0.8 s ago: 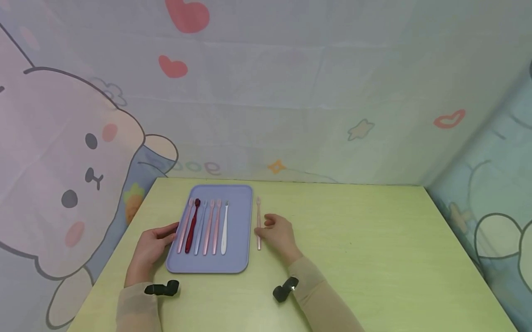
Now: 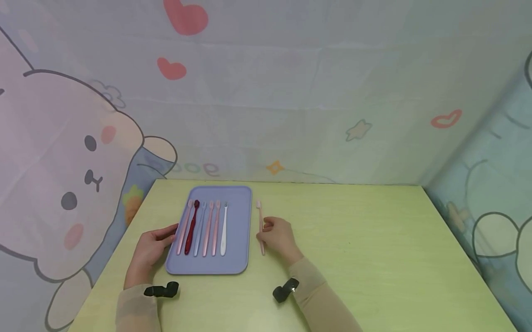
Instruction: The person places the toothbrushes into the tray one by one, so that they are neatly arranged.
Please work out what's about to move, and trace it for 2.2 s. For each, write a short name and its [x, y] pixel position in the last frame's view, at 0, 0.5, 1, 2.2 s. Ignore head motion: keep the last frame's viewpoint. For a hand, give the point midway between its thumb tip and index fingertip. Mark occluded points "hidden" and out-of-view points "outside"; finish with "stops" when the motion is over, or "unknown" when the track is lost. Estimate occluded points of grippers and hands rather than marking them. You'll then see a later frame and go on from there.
light pink toothbrush: [261, 228] [262, 229] [263, 229] [243, 225]
right hand: [260, 225] [261, 225] [262, 226] [243, 221]

